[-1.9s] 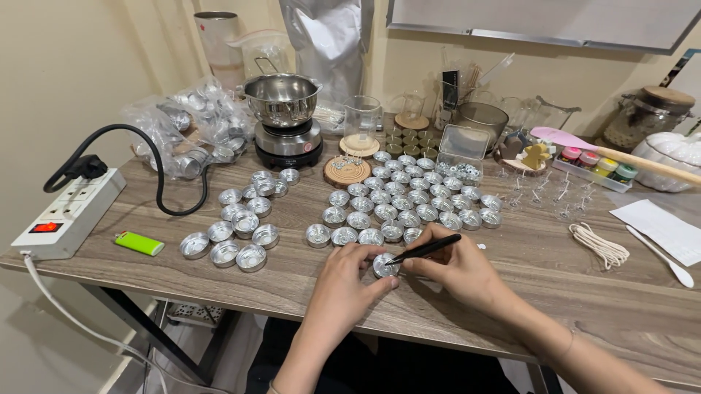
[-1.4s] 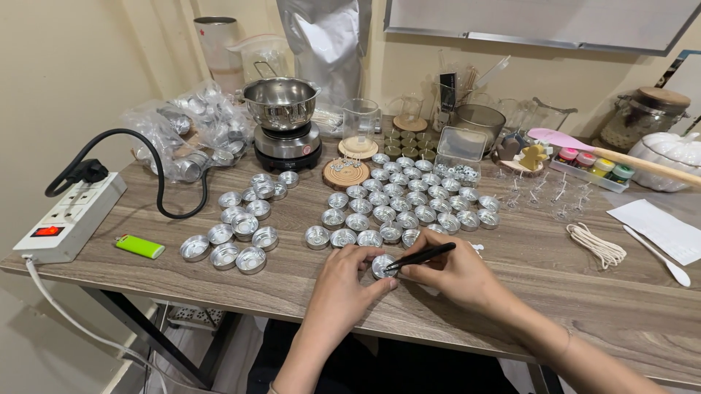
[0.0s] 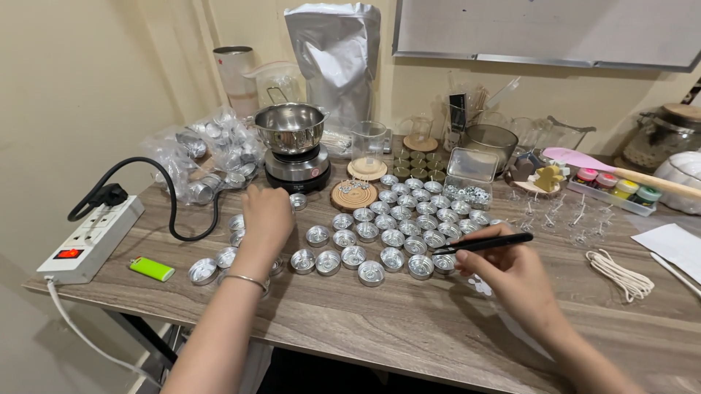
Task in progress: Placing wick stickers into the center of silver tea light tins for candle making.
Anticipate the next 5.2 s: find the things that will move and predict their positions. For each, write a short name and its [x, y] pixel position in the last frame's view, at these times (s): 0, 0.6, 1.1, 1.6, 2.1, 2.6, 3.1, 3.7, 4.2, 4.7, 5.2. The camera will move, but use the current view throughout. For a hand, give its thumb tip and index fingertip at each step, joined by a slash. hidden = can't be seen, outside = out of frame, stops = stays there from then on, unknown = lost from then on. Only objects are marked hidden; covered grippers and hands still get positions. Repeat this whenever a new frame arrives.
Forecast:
black tweezers: [484, 243] [469, 254] [449, 280] [436, 299] [434, 299] [431, 297] [431, 298] [430, 296] [505, 263] [524, 261] [427, 191]
silver tea light tin: hidden [384, 294] [398, 310] stops
left hand: [282, 209]/[279, 207] [375, 313]/[374, 303] [391, 333]/[387, 310] [407, 339]/[395, 290] [410, 337]/[393, 297] [413, 337]/[392, 298] [412, 338]/[391, 297] [414, 337]/[392, 297] [409, 335]/[390, 293] [412, 334]/[393, 290] [406, 330]/[389, 292]
right hand: [462, 256]/[466, 244] [452, 268]/[452, 254] [433, 299]/[429, 284] [424, 319]/[419, 301] [423, 319]/[418, 301] [420, 317]/[416, 301] [421, 317]/[415, 300] [421, 314]/[416, 299] [481, 279]/[481, 274] [505, 278]/[501, 266] [409, 205]/[415, 196]

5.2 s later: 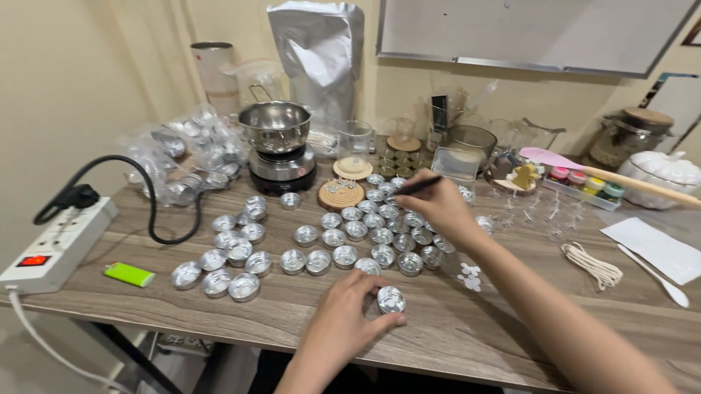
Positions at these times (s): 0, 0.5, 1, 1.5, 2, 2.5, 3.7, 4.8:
black tweezers: [416, 186] [369, 165] [391, 168] [431, 284] [429, 289] [434, 293] [468, 266] [426, 296]
silver tea light tin: [391, 300] [386, 297] [384, 294] [385, 296] [387, 297] [387, 296] [390, 269] [390, 269]
left hand: [404, 323]/[384, 286] [401, 320]/[379, 288] [401, 319]/[378, 288] [400, 321]/[380, 287] [402, 322]/[381, 288] [403, 319]/[383, 288] [282, 199]/[284, 198] [393, 322]/[382, 283]
right hand: [399, 200]/[405, 191] [355, 178]/[366, 171] [375, 178]/[380, 173] [416, 295]/[418, 287] [411, 302]/[413, 293] [416, 308]/[418, 297] [446, 271]/[448, 260] [412, 311]/[405, 294]

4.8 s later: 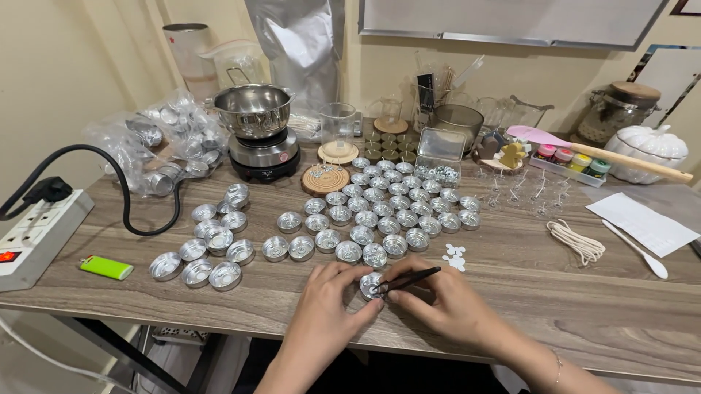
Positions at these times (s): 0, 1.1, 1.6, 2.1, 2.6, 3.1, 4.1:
black tweezers: [409, 279] [470, 247] [491, 227] [366, 153] [364, 147] [422, 240] [408, 262]
left hand: [377, 305]/[367, 268] [380, 308]/[366, 272] [378, 303]/[365, 268] [382, 302]/[361, 272] [378, 300]/[359, 272] stops
right hand: [395, 294]/[388, 278] [442, 261]/[441, 255] [473, 243]/[471, 228] [354, 164]/[363, 156] [350, 160]/[356, 155] [405, 247]/[406, 241] [391, 278]/[392, 269]

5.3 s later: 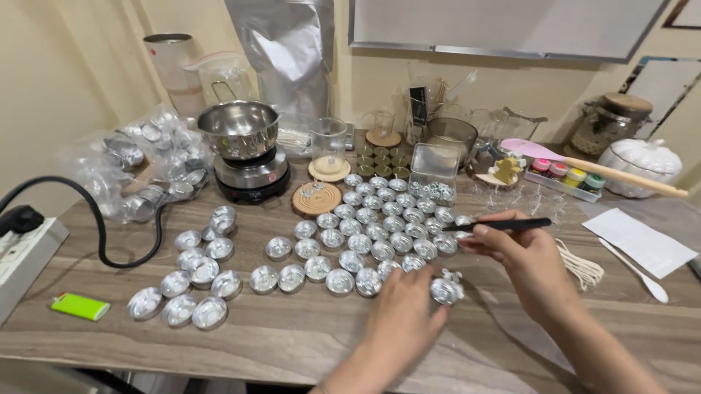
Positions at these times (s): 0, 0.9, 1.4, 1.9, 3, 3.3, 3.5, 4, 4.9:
black tweezers: [499, 225] [400, 188] [390, 233] [375, 290] stops
silver tea light tin: [226, 285] [239, 268] [339, 300] [343, 300] [341, 297] stops
left hand: [444, 310]/[431, 272] [251, 293]/[244, 280] [338, 326]/[333, 315] [350, 329]/[334, 297] [349, 323]/[336, 286] [347, 318]/[333, 284] stops
right hand: [485, 229]/[481, 224] [385, 203]/[384, 196] [374, 248]/[372, 236] [363, 307]/[356, 293] stops

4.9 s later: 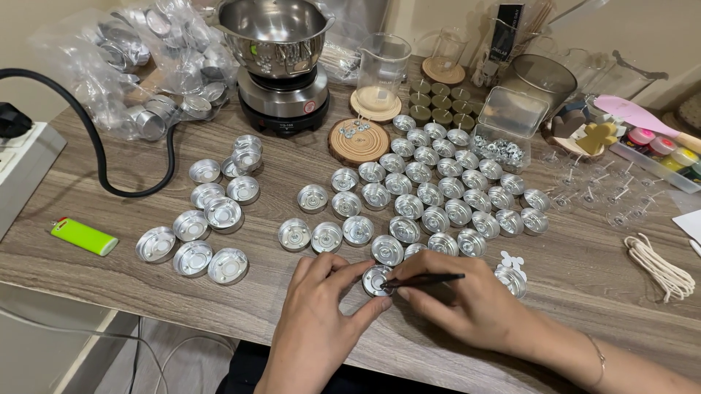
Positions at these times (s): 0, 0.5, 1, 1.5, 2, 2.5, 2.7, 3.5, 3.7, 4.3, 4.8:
black tweezers: [424, 280] [430, 255] [545, 262] [580, 269] [579, 301] [605, 276] [599, 271] [551, 174] [452, 109] [382, 108] [426, 195]
silver tea light tin: [510, 281] [510, 281] [510, 281] [510, 281] [510, 281] [538, 268] [526, 267] hidden hidden hidden [535, 238]
silver tea light tin: [379, 281] [379, 278] [372, 277] [368, 281] [366, 278] [366, 278] [366, 278] [357, 262] [358, 260] [354, 269] [359, 272]
left hand: [384, 304]/[367, 258] [384, 304]/[368, 258] [375, 299]/[363, 253] [365, 307]/[357, 257] [375, 305]/[351, 247] [369, 304]/[346, 256] [368, 306]/[346, 257] [359, 285]/[343, 238] [369, 282]/[344, 229] [356, 290]/[347, 248] [358, 296]/[355, 249]
right hand: [411, 298]/[400, 277] [409, 278]/[405, 269] [516, 277]/[512, 264] [555, 280]/[554, 261] [556, 293]/[544, 276] [579, 278]/[589, 296] [559, 278]/[570, 294] [517, 175]/[497, 165] [431, 110]/[419, 106] [365, 116]/[368, 114] [397, 213]/[399, 209]

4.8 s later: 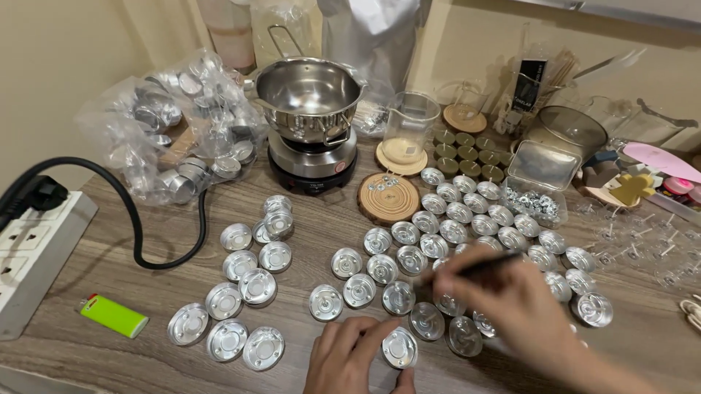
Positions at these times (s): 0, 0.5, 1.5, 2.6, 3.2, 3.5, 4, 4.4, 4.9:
black tweezers: [473, 268] [458, 338] [484, 319] [568, 249] outside [492, 385] [467, 344] [455, 314] [480, 375]
silver tea light tin: [399, 347] [401, 350] [399, 342] [399, 330] [399, 330] [399, 330] [374, 302] [367, 284] [346, 264]
silver tea light tin: [263, 348] [263, 348] [263, 348] outside [438, 379] [436, 368] [427, 339] [419, 316] [394, 294]
left hand: [399, 375]/[393, 318] [401, 381]/[395, 323] [406, 370]/[392, 314] outside outside/[421, 351] outside/[418, 343] [423, 361]/[414, 310] [411, 332]/[403, 284] [392, 310]/[383, 268]
right hand: [442, 288]/[442, 281] [437, 352]/[431, 341] [448, 342]/[438, 316] [537, 261]/[530, 237] outside/[470, 389] outside/[458, 378] [450, 359]/[441, 337] [437, 332]/[429, 311] [442, 385]/[438, 359]

